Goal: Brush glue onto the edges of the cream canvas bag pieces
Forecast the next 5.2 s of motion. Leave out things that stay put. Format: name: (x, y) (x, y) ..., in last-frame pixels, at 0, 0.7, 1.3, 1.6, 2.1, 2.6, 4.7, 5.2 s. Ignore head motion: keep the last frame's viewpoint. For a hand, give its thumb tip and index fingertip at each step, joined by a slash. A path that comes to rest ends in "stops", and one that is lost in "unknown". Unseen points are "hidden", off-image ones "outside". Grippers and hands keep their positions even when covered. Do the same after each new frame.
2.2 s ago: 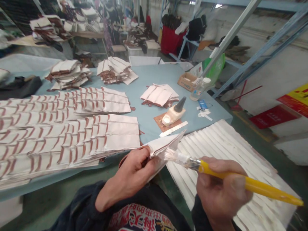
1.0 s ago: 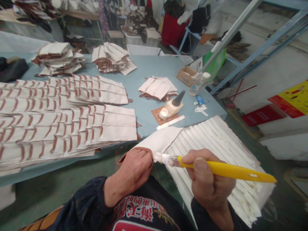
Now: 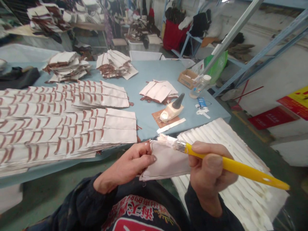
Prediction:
yellow-handled glue brush: (219, 162) (197, 169) (186, 148) (194, 149) (224, 144) (238, 112) hidden hidden
cream canvas bag piece with brown lining: (161, 159) (153, 165) (151, 161) (155, 163) (173, 150) (177, 134) hidden hidden
cream canvas bag piece with brown lining: (157, 90) (157, 90) (157, 90) (157, 90) (157, 90) (157, 90) (157, 90) (162, 86)
left hand: (161, 162)/(157, 164) (153, 169)/(150, 167) (150, 174)/(156, 170) (152, 184)/(157, 181) (159, 174)/(168, 163) (152, 158)/(147, 122) (147, 96)/(146, 98) (157, 79)/(156, 82)
right hand: (205, 153)/(188, 152) (185, 160)/(173, 161) (181, 145)/(173, 140) (192, 146)/(183, 143) (233, 139)/(215, 136) (246, 102)/(218, 105) unknown

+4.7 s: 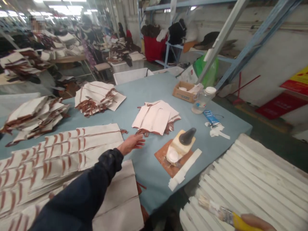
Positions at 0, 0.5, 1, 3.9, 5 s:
cream canvas bag piece with brown lining: (153, 118) (160, 114) (136, 149) outside hidden
left hand: (144, 134)/(144, 136) (152, 109)/(152, 112) (147, 148)/(140, 154) unknown

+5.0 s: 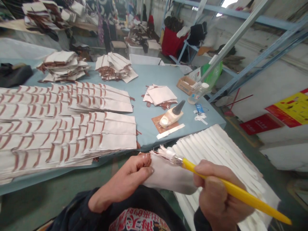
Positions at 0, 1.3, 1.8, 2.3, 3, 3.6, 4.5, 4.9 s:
yellow-handled glue brush: (217, 182) (186, 171) (184, 163) (191, 198) (215, 208) (213, 193) (218, 200) (206, 191)
cream canvas bag piece with brown lining: (161, 172) (156, 175) (151, 170) (164, 181) (155, 169) (156, 178) (150, 156) (149, 158)
left hand: (156, 169)/(148, 178) (155, 174)/(148, 181) (156, 187)/(149, 203) (159, 170)/(157, 179) (157, 177)/(150, 184) (158, 176)/(154, 182) (147, 173)/(146, 188) (147, 174)/(148, 188)
right hand: (202, 176)/(189, 173) (188, 170)/(177, 167) (181, 161)/(175, 156) (182, 209)/(181, 198) (201, 203)/(190, 197) (192, 189)/(184, 185) (194, 193)/(184, 194) (193, 184)/(184, 187)

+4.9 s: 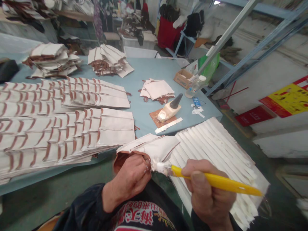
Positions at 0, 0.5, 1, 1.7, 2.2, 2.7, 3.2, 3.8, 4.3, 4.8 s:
yellow-handled glue brush: (205, 178) (203, 166) (172, 139) (196, 149) (208, 154) (207, 165) (197, 174) (221, 189) (203, 189) (206, 184)
cream canvas bag piece with brown lining: (148, 151) (148, 154) (156, 166) (164, 156) (157, 158) (156, 164) (153, 171) (145, 153) (148, 159) (150, 153)
left hand: (147, 167)/(148, 180) (148, 169)/(148, 184) (154, 189)/(156, 201) (152, 159)/(152, 150) (157, 158)/(148, 168) (151, 159)/(143, 167) (152, 163)/(146, 171) (145, 168)/(140, 186) (146, 168)/(145, 184) (148, 166)/(148, 181)
right hand: (192, 173)/(183, 176) (209, 155)/(194, 165) (170, 140)/(164, 138) (191, 149)/(185, 142) (208, 152)/(194, 146) (192, 160)/(184, 160) (185, 167)/(178, 166) (204, 180)/(193, 177) (192, 187)/(182, 186) (191, 179)/(183, 181)

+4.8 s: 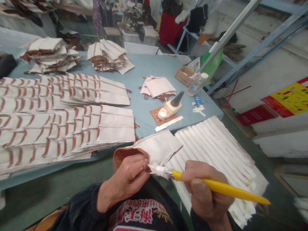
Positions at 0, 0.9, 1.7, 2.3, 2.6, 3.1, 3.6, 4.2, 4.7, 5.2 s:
yellow-handled glue brush: (206, 184) (209, 153) (190, 135) (182, 138) (231, 146) (212, 154) (198, 148) (210, 153) (190, 158) (196, 164)
cream canvas bag piece with brown lining: (149, 151) (156, 154) (166, 161) (167, 155) (163, 148) (165, 157) (159, 150) (159, 156) (154, 157) (159, 151)
left hand: (147, 164)/(146, 180) (150, 165)/(159, 173) (164, 174)/(173, 187) (171, 157)/(169, 161) (166, 148)/(166, 153) (169, 152)/(172, 149) (164, 151)/(164, 147) (167, 162)/(168, 161) (162, 163)/(169, 158) (163, 163)/(168, 154)
right hand: (191, 179)/(182, 180) (211, 142)/(197, 155) (187, 134)/(179, 133) (179, 136)/(173, 134) (223, 140)/(209, 144) (203, 149)/(191, 149) (192, 143)/(181, 144) (208, 143)/(195, 150) (183, 152)/(176, 159) (190, 153)/(181, 157)

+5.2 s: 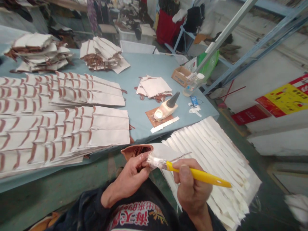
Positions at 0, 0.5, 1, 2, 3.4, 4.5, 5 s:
yellow-handled glue brush: (189, 172) (179, 186) (210, 179) (207, 171) (176, 146) (178, 190) (166, 185)
cream canvas bag piece with brown lining: (152, 156) (152, 158) (150, 158) (150, 163) (161, 175) (151, 176) (137, 162)
left hand: (156, 169)/(161, 158) (155, 170)/(161, 166) (148, 168)/(162, 163) (152, 172)/(162, 159) (154, 178)/(161, 178) (147, 169)/(149, 158) (142, 162)/(143, 154)
right hand: (182, 160)/(174, 164) (169, 177)/(163, 179) (196, 167)/(184, 172) (206, 164)/(192, 169) (171, 142)/(165, 153) (164, 189)/(162, 185) (158, 185)/(152, 179)

